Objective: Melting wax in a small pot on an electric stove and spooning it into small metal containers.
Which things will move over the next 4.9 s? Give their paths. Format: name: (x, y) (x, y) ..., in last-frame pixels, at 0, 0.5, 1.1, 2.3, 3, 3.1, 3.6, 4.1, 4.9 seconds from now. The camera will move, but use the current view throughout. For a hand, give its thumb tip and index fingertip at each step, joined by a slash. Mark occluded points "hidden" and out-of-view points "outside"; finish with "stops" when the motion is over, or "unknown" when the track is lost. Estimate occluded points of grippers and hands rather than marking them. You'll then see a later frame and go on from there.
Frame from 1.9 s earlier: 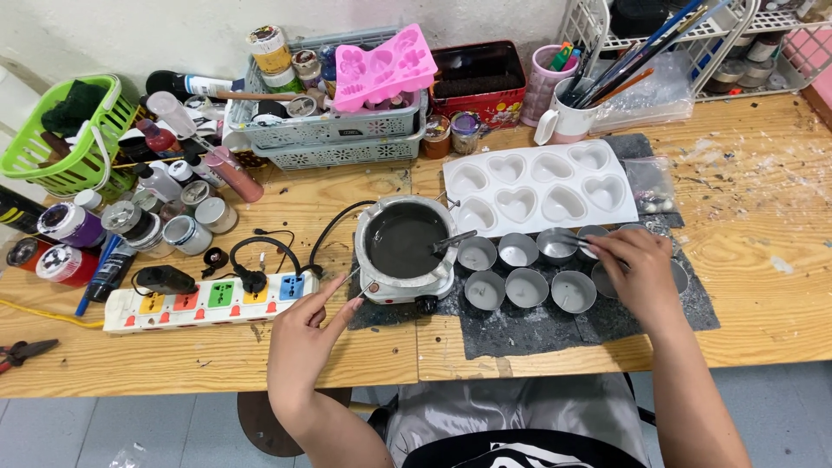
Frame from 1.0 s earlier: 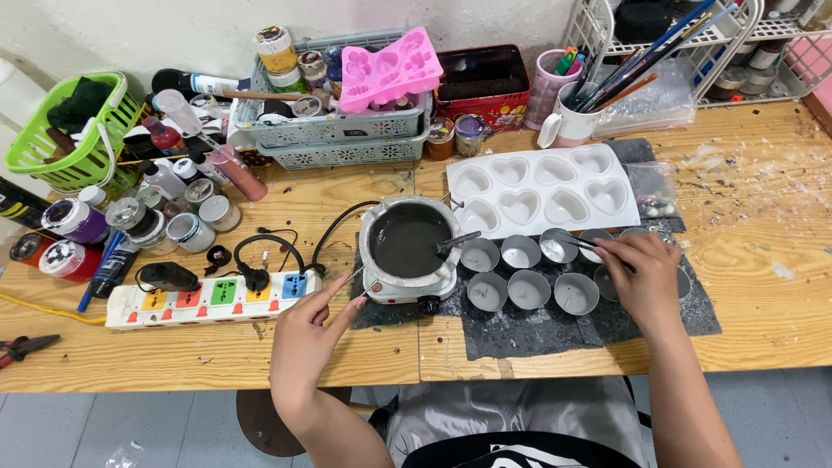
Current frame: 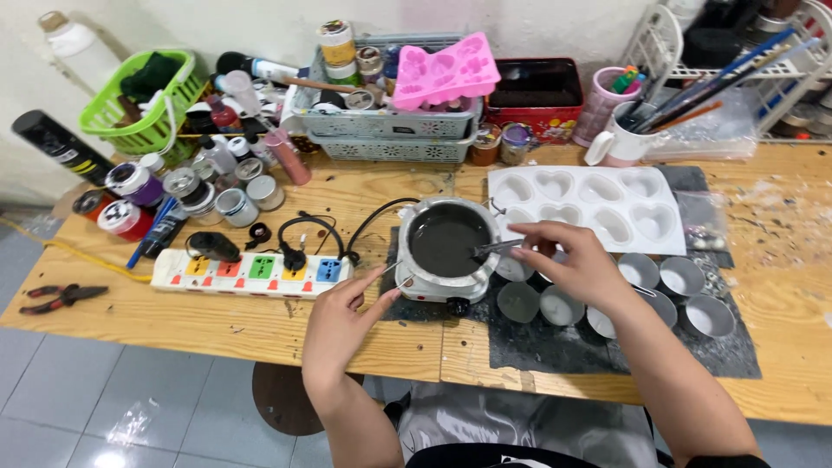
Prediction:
metal spoon: (497, 247) (470, 221) (477, 227) (482, 217) (475, 205) (480, 218) (484, 220) (474, 211) (487, 225)
right hand: (518, 256)/(511, 231) (484, 222)/(484, 215) (507, 194)/(495, 205) (518, 185)/(506, 195) (499, 214)/(495, 207) (492, 216)/(490, 214) (514, 188)/(501, 199) (507, 192)/(499, 195) (508, 194)/(497, 209)

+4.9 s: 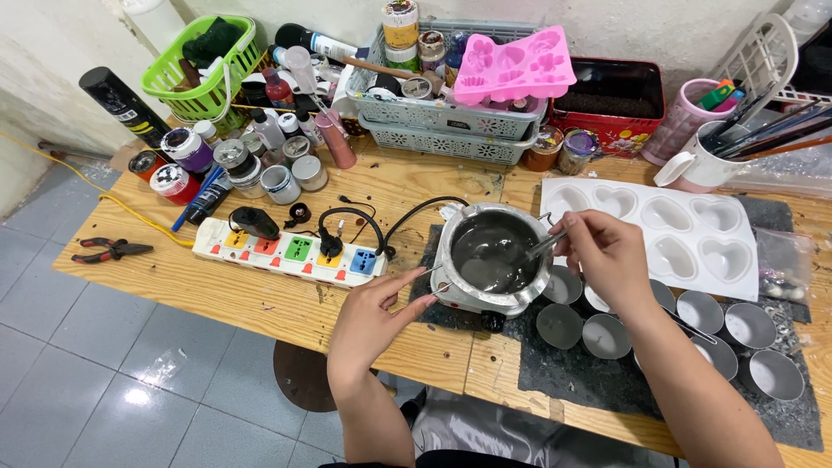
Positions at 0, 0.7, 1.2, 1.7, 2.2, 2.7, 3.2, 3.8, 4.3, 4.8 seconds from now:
metal spoon: (539, 248) (534, 242) (539, 245) (544, 245) (545, 239) (538, 249) (531, 246) (526, 254) (523, 270) (519, 276)
right hand: (569, 219)/(553, 233) (587, 211)/(573, 217) (585, 211)/(573, 219) (576, 216)/(565, 223) (583, 213)/(571, 221) (549, 239)/(545, 240) (579, 215)/(562, 224) (579, 230)/(566, 236) (561, 279)/(560, 278) (555, 299)/(556, 296)

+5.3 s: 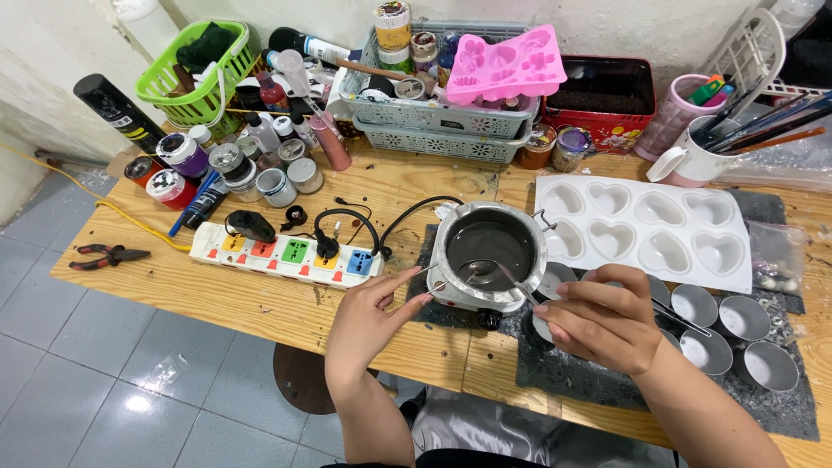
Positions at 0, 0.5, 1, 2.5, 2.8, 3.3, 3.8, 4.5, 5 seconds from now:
metal spoon: (510, 277) (510, 280) (510, 280) (530, 255) (526, 251) (535, 265) (524, 265) (537, 265) (526, 263)
right hand: (539, 316)/(541, 305) (541, 323)/(537, 314) (541, 324)/(539, 313) (563, 233)/(551, 240) (572, 228)/(558, 233) (541, 272)/(546, 272) (573, 254)/(557, 257) (549, 270)/(554, 268) (579, 245)/(560, 252)

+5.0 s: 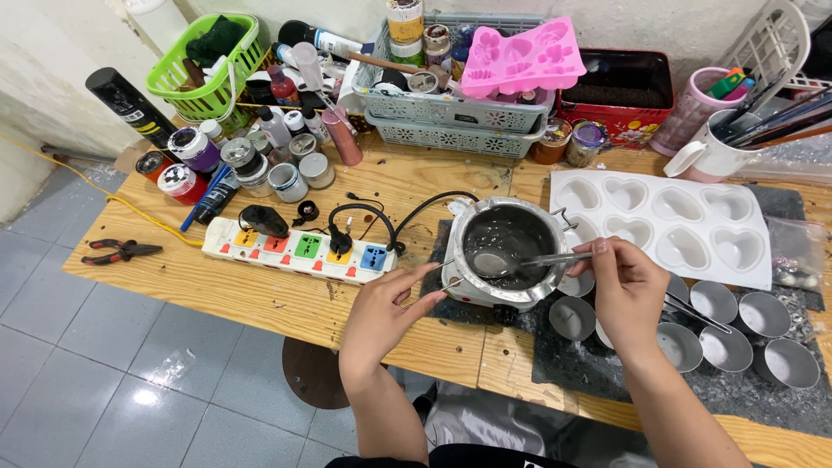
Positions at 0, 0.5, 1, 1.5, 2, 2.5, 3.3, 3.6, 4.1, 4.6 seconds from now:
metal spoon: (543, 260) (550, 246) (541, 267) (557, 238) (533, 256) (551, 269) (560, 234) (556, 275) (538, 272) (560, 239)
right hand: (598, 242)/(578, 249) (565, 268)/(571, 261) (597, 256)/(578, 261) (594, 257)/(596, 254) (571, 260)/(568, 254) (574, 264)/(568, 264) (598, 255)/(596, 250) (567, 276)/(566, 271) (594, 267)/(577, 269) (585, 260)/(594, 256)

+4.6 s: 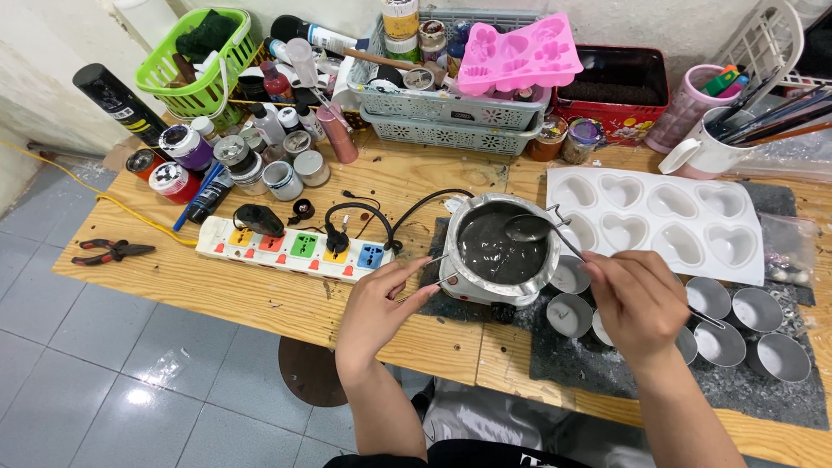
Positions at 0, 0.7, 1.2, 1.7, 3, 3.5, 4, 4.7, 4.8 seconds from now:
metal spoon: (559, 235) (541, 242) (536, 267) (536, 256) (539, 259) (546, 248) (542, 268) stops
left hand: (438, 292)/(427, 256) (437, 303)/(426, 271) (472, 343)/(468, 315) (468, 337)/(497, 327) (412, 298)/(430, 283) stops
right hand: (584, 256)/(594, 252) (567, 271)/(562, 256) (561, 266)/(551, 262) (588, 243)/(574, 245) (593, 250)/(578, 250) (573, 271)/(569, 262) (594, 260)/(579, 261) (552, 279)/(547, 268) (564, 280)/(556, 272)

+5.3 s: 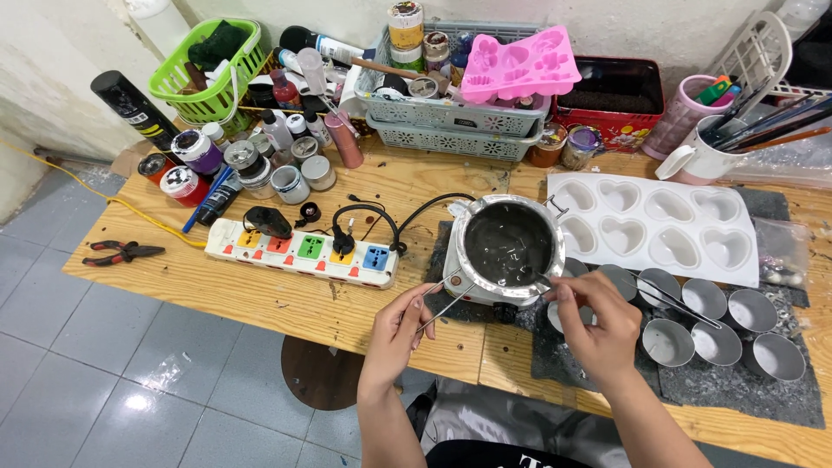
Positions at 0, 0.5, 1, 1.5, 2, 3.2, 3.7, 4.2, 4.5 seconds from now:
metal spoon: (542, 278) (544, 276) (550, 263) (546, 274) (549, 275) (551, 273) (564, 276) (570, 276) (561, 250)
left hand: (420, 299)/(436, 286) (421, 301)/(436, 287) (421, 300)/(437, 286) (421, 301)/(437, 285) (420, 300)/(438, 285) (433, 309)/(435, 286) (437, 312)/(439, 287) (439, 314)/(441, 287) (443, 318)/(443, 288)
right hand: (560, 285)/(556, 279) (593, 279)/(581, 278) (570, 281)/(570, 274) (597, 274)/(584, 271) (605, 278)/(593, 273) (607, 305)/(605, 299) (626, 312)/(623, 306) (634, 315)/(631, 306) (602, 265)/(598, 251)

